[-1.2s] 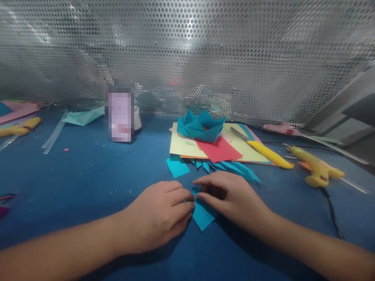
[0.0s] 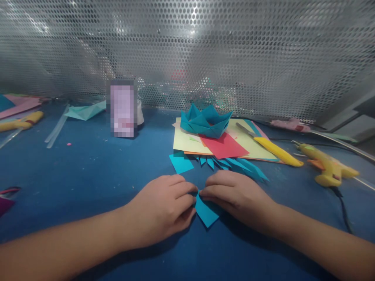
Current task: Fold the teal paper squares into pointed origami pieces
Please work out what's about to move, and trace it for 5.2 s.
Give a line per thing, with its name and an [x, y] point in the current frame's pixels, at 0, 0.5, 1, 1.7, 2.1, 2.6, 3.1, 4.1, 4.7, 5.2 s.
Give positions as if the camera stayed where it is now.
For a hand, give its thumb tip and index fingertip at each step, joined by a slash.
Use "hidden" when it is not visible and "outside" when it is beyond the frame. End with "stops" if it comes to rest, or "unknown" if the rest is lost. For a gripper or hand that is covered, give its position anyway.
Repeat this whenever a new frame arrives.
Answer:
teal paper square: [207, 208] [207, 210] [207, 209] [206, 209] [206, 210] [208, 210] [209, 211] [211, 208] [213, 210] [216, 217]
left hand: [196, 206]/[197, 205] [196, 206]/[199, 205] [197, 206]/[203, 202] [196, 207]/[200, 206] [196, 208]/[199, 207] [197, 206]/[202, 202] [193, 210]/[197, 201] [195, 205]/[201, 204] [197, 203]/[201, 199] [206, 202]/[195, 185]
right hand: [207, 194]/[200, 197] [206, 195]/[201, 198] [209, 197]/[204, 200] [211, 200]/[205, 203] [214, 201]/[208, 206] [214, 197]/[206, 203] [218, 198]/[203, 199] [212, 225]/[203, 199] [219, 192]/[213, 191] [206, 196]/[211, 200]

